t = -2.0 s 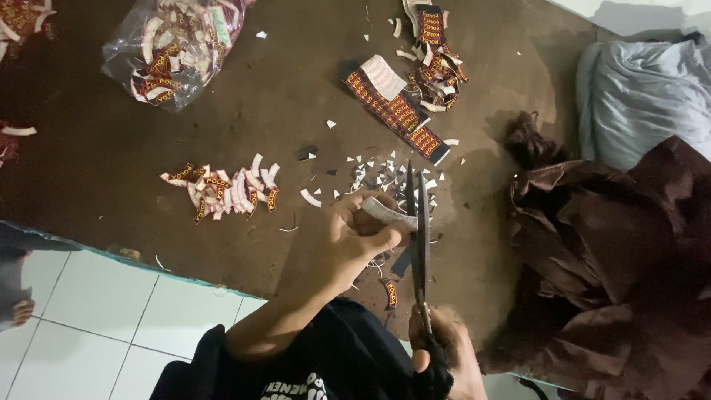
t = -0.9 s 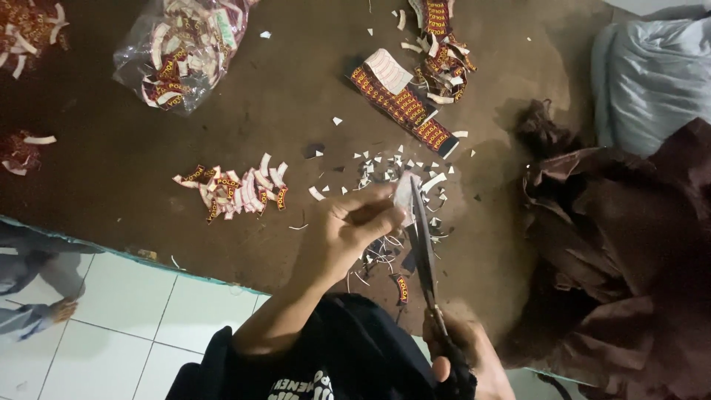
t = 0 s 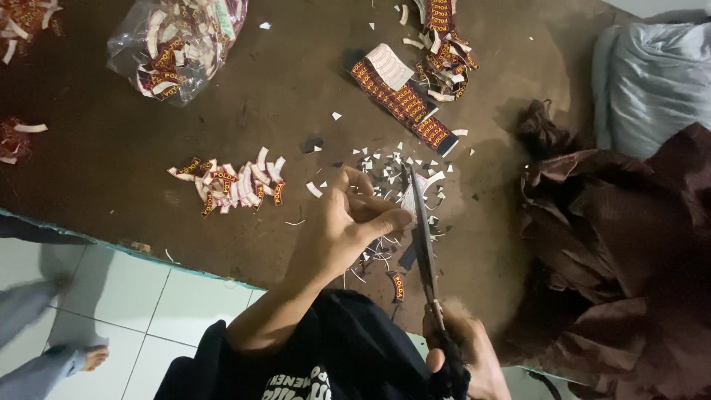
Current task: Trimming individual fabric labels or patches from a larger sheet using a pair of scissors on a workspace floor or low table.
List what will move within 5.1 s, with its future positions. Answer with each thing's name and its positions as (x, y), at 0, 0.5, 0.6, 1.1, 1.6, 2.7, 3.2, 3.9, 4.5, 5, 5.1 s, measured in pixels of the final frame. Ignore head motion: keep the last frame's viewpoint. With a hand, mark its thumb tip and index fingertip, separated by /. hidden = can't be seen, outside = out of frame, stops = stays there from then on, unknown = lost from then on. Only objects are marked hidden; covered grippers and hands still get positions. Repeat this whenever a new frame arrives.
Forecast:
large black-handled scissors: (430, 283) (431, 281) (431, 278) (429, 274) (429, 274) (432, 273) (434, 272) (436, 272) (472, 270) (485, 294) (486, 299)
small curved fabric label: (412, 199) (412, 199) (416, 202) (421, 215) (425, 218) (426, 239) (431, 241) (435, 246) (341, 197) (257, 194) (268, 198)
left hand: (407, 217)/(374, 199) (404, 219)/(376, 204) (410, 222)/(380, 205) (414, 231)/(378, 211) (415, 236)/(382, 216) (421, 225)/(425, 230) (426, 222)/(435, 227) (425, 232)/(432, 223) (349, 190)/(342, 173) (268, 206)/(258, 185) (269, 207)/(261, 180)
right hand: (434, 354)/(438, 348) (433, 349)/(435, 345) (434, 350)/(440, 344) (420, 333)/(429, 335) (419, 337)/(422, 334) (423, 340)/(431, 337) (420, 333)/(434, 334) (415, 329)/(436, 329) (448, 308)/(448, 321) (462, 325)/(460, 345) (462, 328)/(459, 348)

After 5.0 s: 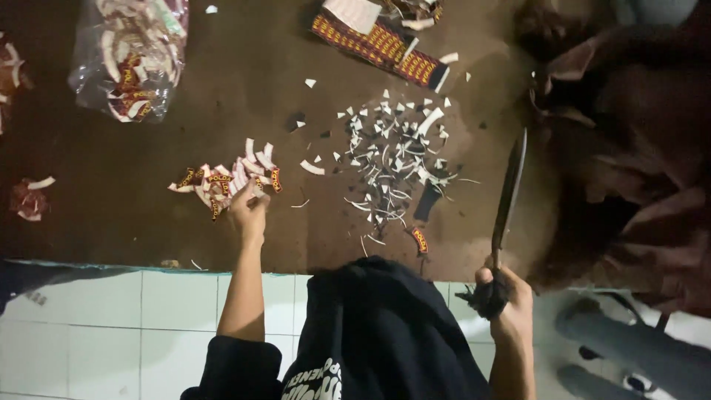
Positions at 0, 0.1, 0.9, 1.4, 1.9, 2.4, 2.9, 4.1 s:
large black-handled scissors: (500, 231) (502, 236) (479, 271) (462, 271) (417, 295) (413, 299) stops
small curved fabric label: (256, 189) (268, 189) stops
small curved fabric label: (419, 239) (419, 239) (422, 237) (398, 228) (363, 262) (357, 288) (354, 289) (339, 256)
left hand: (267, 198)/(251, 180) (270, 198)/(253, 174) (412, 233)/(414, 232) (395, 216)/(397, 214) (365, 258)/(368, 241) (367, 271)/(371, 257) (365, 267)/(370, 256) (349, 253)/(342, 243)
right hand: (481, 269)/(484, 289) (481, 272)/(483, 292) (456, 299)/(464, 325) (442, 306)/(452, 323) (438, 357)/(439, 341) (431, 361)/(446, 347) (428, 353)/(446, 343) (431, 360)/(430, 348)

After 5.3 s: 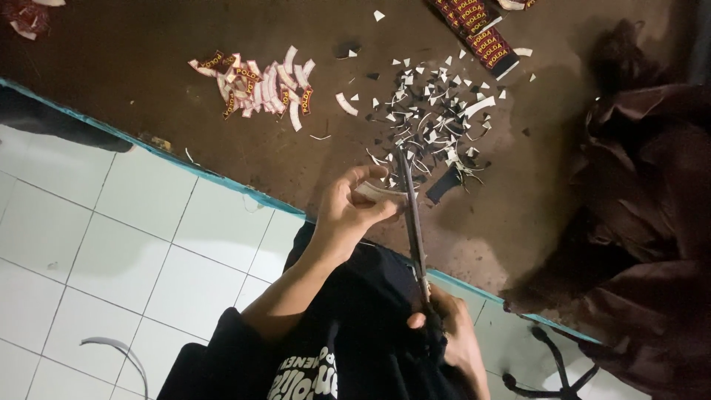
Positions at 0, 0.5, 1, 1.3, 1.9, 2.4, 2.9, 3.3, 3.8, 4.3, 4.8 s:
large black-handled scissors: (418, 258) (434, 256) (408, 248) (409, 265) (409, 268) (408, 263) (409, 256) (411, 251) (415, 254) (417, 249) (417, 247)
small curved fabric label: (383, 194) (381, 188) (358, 171) (371, 174) (387, 196) (385, 189) (391, 190) (390, 195) (400, 205) (397, 208) (405, 206)
left hand: (396, 206)/(389, 174) (396, 200)/(386, 184) (368, 186)/(369, 178) (374, 199)/(373, 185) (384, 212)/(393, 200) (381, 207)/(388, 197) (390, 210)/(397, 202) (393, 212)/(402, 209) (393, 199)/(400, 191) (392, 200)/(402, 188) (399, 198)/(409, 190)
right hand: (414, 317)/(420, 319) (423, 305)/(426, 315) (397, 296)/(403, 304) (420, 331)/(402, 322) (411, 332)/(411, 325) (406, 328)/(411, 322) (398, 310)/(417, 307) (395, 304)/(409, 304) (407, 314)/(413, 306) (403, 301)/(418, 300) (400, 295)/(418, 299)

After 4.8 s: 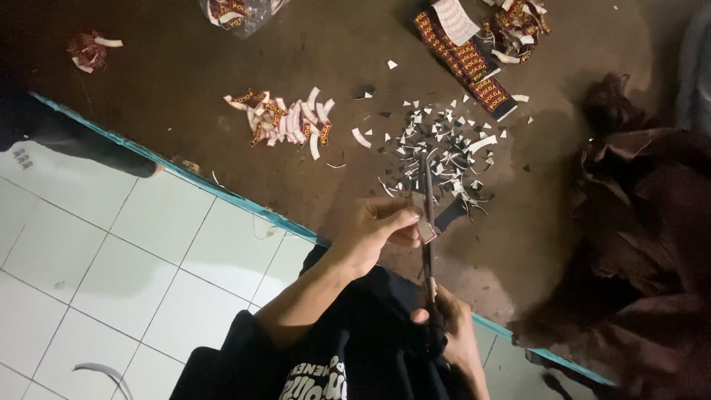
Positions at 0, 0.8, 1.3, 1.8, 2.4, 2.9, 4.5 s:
large black-handled scissors: (429, 264) (464, 253) (454, 250) (451, 253) (445, 233) (446, 231) (508, 243)
small curved fabric label: (422, 218) (348, 148) (324, 141) stops
small curved fabric label: (361, 138) (361, 138) (358, 137) (386, 135) (417, 166) (420, 167) (348, 107)
left hand: (415, 213)/(424, 208) (355, 156)/(347, 143) (367, 143)/(352, 133) (388, 130)/(389, 133) (424, 168)/(427, 169) (418, 171)/(424, 168) (354, 128)/(344, 102)
right hand: (414, 307)/(429, 316) (450, 281)/(448, 303) (441, 283)/(451, 309) (437, 287)/(438, 299) (446, 276)/(439, 282) (449, 276)/(445, 284) (492, 262)/(483, 279)

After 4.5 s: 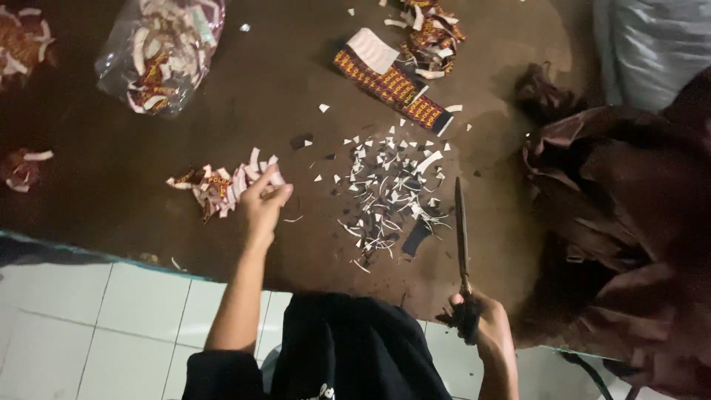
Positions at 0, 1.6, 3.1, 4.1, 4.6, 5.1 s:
large black-handled scissors: (463, 267) (432, 227) (455, 146) (514, 192) (493, 235) (504, 179)
long printed label strip, white back: (379, 67) (379, 67) (409, 135) (422, 200) (388, 228) (395, 247)
left hand: (290, 189)/(275, 165) (412, 132)/(407, 113) (368, 116)/(395, 122) (428, 203)/(421, 203) (392, 223)/(395, 217) (371, 262)/(385, 240)
right hand: (452, 290)/(449, 307) (415, 252)/(423, 259) (431, 160)/(423, 160) (428, 243)/(437, 232) (482, 328)/(444, 291) (429, 242)/(442, 243)

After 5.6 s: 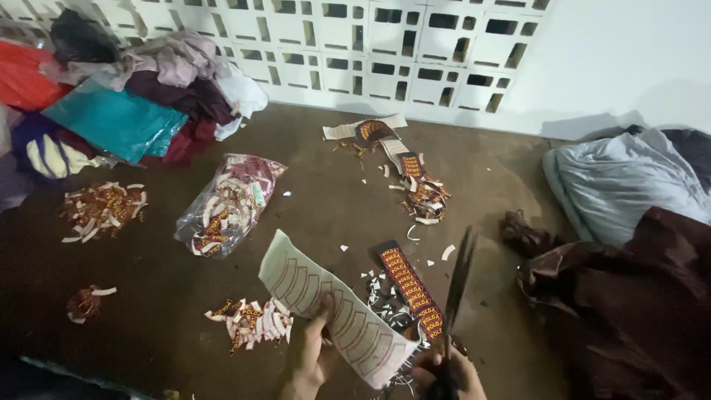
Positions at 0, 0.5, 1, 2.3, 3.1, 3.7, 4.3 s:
large black-handled scissors: (451, 320) (441, 312) (430, 303) (444, 376) (422, 383) (424, 381) (435, 385)
long printed label strip, white back: (337, 311) (348, 333) (361, 358) (370, 329) (376, 335) stops

